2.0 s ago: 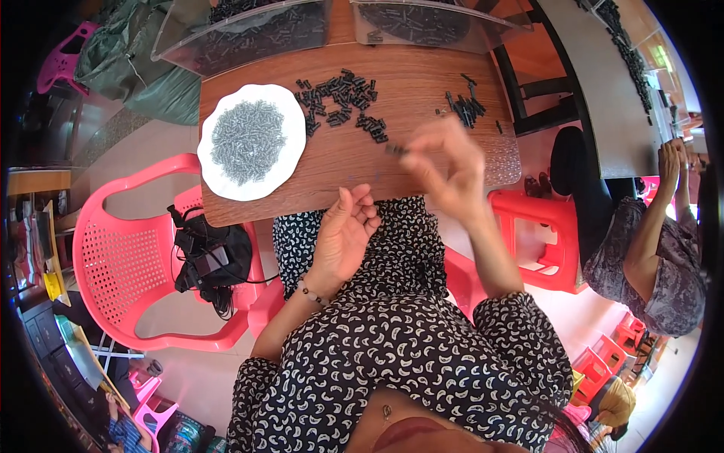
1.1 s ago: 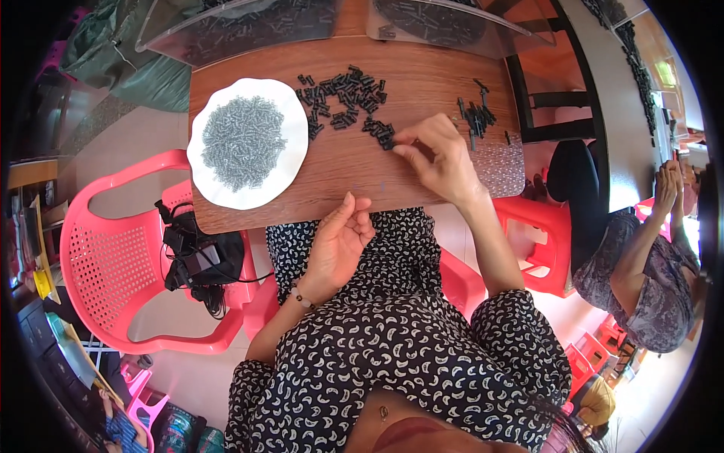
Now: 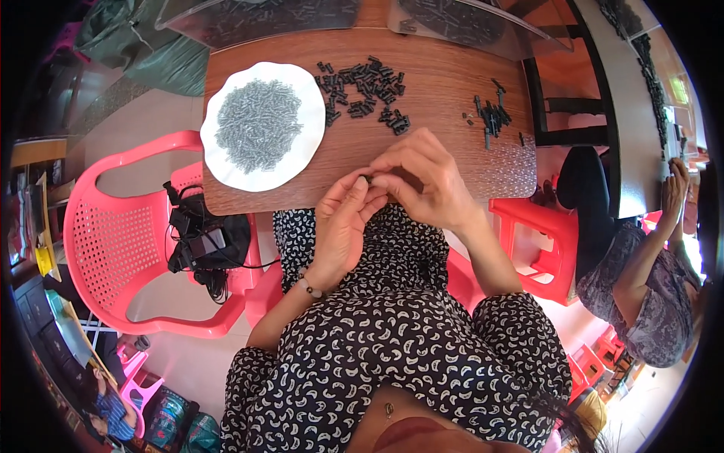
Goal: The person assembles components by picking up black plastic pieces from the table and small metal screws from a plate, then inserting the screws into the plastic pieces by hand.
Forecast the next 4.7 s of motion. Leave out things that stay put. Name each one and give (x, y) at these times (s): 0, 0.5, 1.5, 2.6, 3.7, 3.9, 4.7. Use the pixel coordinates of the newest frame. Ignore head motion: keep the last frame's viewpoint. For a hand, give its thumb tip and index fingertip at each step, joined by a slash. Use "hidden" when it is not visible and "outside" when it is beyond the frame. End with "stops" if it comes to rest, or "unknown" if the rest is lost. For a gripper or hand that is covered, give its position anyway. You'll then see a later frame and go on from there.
black plastic sleeve: (368, 179) (363, 192) (332, 179) (365, 189) (361, 182) (362, 182) (385, 192)
black plastic insert: hidden hidden hidden hidden (391, 90) (391, 89) (400, 200)
small metal screw: hidden (299, 125) (336, 172) hidden hidden hidden hidden
left hand: (359, 182)/(370, 172) (357, 188)/(370, 180) (326, 183)/(340, 171) (356, 190)/(369, 184) (350, 183)/(364, 178) (352, 184)/(365, 177) (372, 192)/(389, 182)
right hand: (382, 177)/(382, 165) (311, 123)/(306, 117) (348, 167)/(345, 161) (406, 133)/(406, 121) (402, 95)/(403, 84) (402, 95)/(401, 85) (406, 212)/(407, 197)

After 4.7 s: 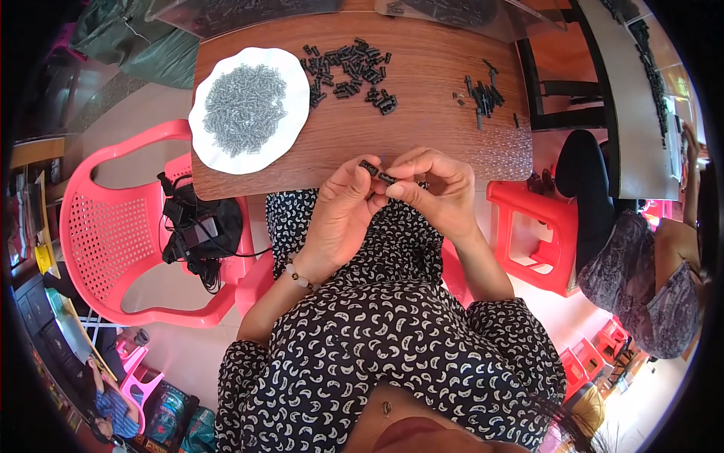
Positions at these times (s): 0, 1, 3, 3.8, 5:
black plastic sleeve: (369, 168) (372, 175) (383, 204) (385, 207) (452, 6)
black plastic insert: (387, 178) (390, 186) (391, 215) (390, 213) (457, 10)
left hand: (357, 170)/(376, 160) (360, 177)/(377, 167) (377, 209)/(395, 205) (376, 208)/(390, 205) (336, 150)/(350, 130)
right hand: (393, 190)/(394, 174) (397, 198)/(397, 181) (388, 218)/(392, 182) (388, 223)/(379, 197) (461, 2)/outside

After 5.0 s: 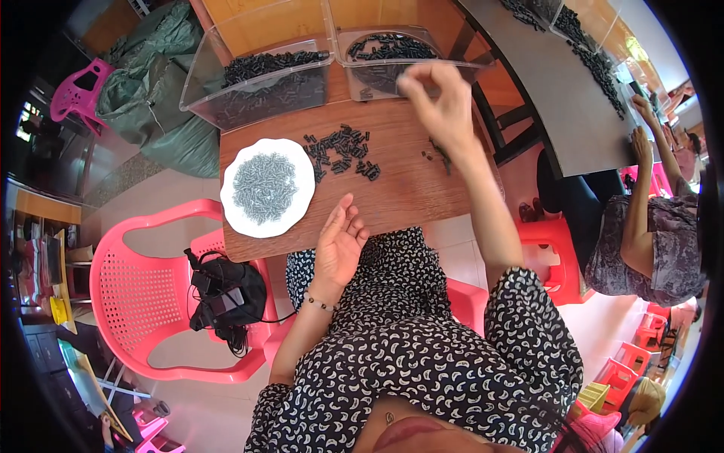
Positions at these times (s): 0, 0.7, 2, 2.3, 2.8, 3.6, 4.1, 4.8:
black plastic sleeve: hidden (378, 174) (371, 225) (366, 223) (365, 232) (303, 207) (260, 189) hidden
small metal screw: hidden hidden hidden hidden hidden (272, 162) (277, 179) (270, 182)
left hand: (340, 212)/(349, 197) (345, 214)/(354, 209) (362, 224)/(372, 221) (361, 228)/(369, 217) (366, 237)/(370, 226) (350, 225)/(358, 217) (266, 191)/(261, 179) (268, 187)/(264, 184)
right hand: (405, 81)/(412, 76) (391, 177)/(389, 165) (380, 222)/(378, 216) (376, 218)/(371, 212) (301, 174)/(295, 169) (278, 165)/(279, 162) (279, 181)/(281, 185) (275, 183)/(280, 184)

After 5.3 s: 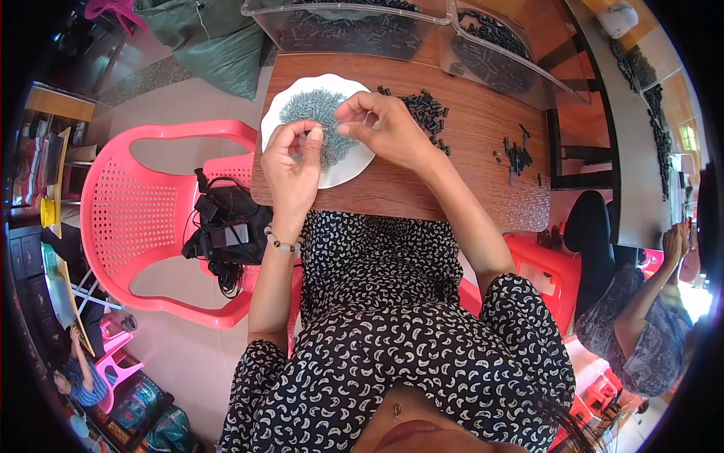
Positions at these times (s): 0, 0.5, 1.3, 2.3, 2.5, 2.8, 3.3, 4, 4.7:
small metal screw: (337, 125) (377, 149) (425, 199) (426, 205) hidden hidden hidden hidden hidden
black plastic insert: hidden hidden hidden hidden hidden hidden (440, 126) (440, 207) (433, 214)
left hand: (320, 131)/(317, 128) (373, 153)/(372, 150) (410, 193)/(418, 184) (415, 202)/(428, 199) (410, 202)/(422, 200) (404, 200)/(415, 197) (403, 198)/(413, 199) (412, 195)/(426, 192) unknown
right hand: (341, 130)/(341, 119) (384, 157)/(389, 148) (434, 205)/(440, 198) (437, 216)/(441, 205) (438, 212)/(440, 201) (460, 135)/(455, 126) (452, 128)/(451, 122) (445, 214)/(444, 206) (435, 224)/(442, 220)

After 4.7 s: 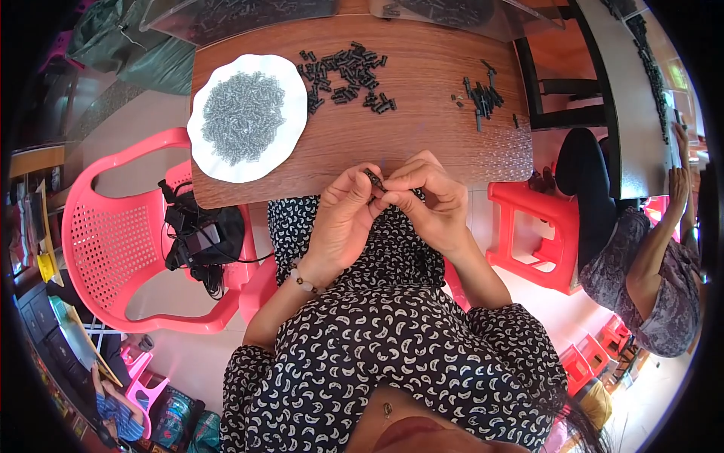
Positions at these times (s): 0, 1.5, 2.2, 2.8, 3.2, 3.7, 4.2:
black plastic sleeve: (371, 176) (374, 206) (376, 203) (372, 179) (382, 161) hidden hidden
black plastic insert: (380, 185) (383, 215) (381, 210) (384, 181) (394, 163) hidden hidden
right hand: (386, 196)/(391, 190) (384, 231)/(367, 193) (380, 220)/(371, 188) (386, 195)/(392, 175) (397, 167)/(402, 158) outside (402, 112)/(400, 104)

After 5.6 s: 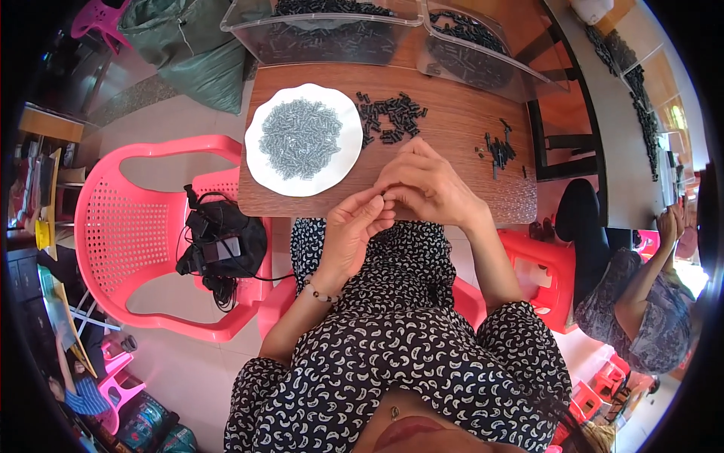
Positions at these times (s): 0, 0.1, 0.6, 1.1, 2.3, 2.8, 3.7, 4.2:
black plastic sleeve: (382, 194) (385, 198) (382, 202) hidden hidden hidden (362, 166) (393, 188)
small metal screw: hidden hidden hidden (331, 119) (316, 129) (317, 130) (378, 177) (399, 193)
left hand: (375, 200)/(382, 190) (378, 203)/(385, 191) (380, 208)/(386, 196) (335, 176)/(338, 162) (306, 126)/(313, 130) (307, 124)/(317, 137) (354, 169)/(361, 151) (386, 191)/(392, 175)
right hand: (394, 191)/(387, 183) (390, 175)/(381, 166) (346, 123)/(343, 116) (339, 124)/(337, 119) (327, 135)/(325, 118) (329, 133)/(331, 126) (394, 182)/(396, 177) (410, 198)/(417, 195)

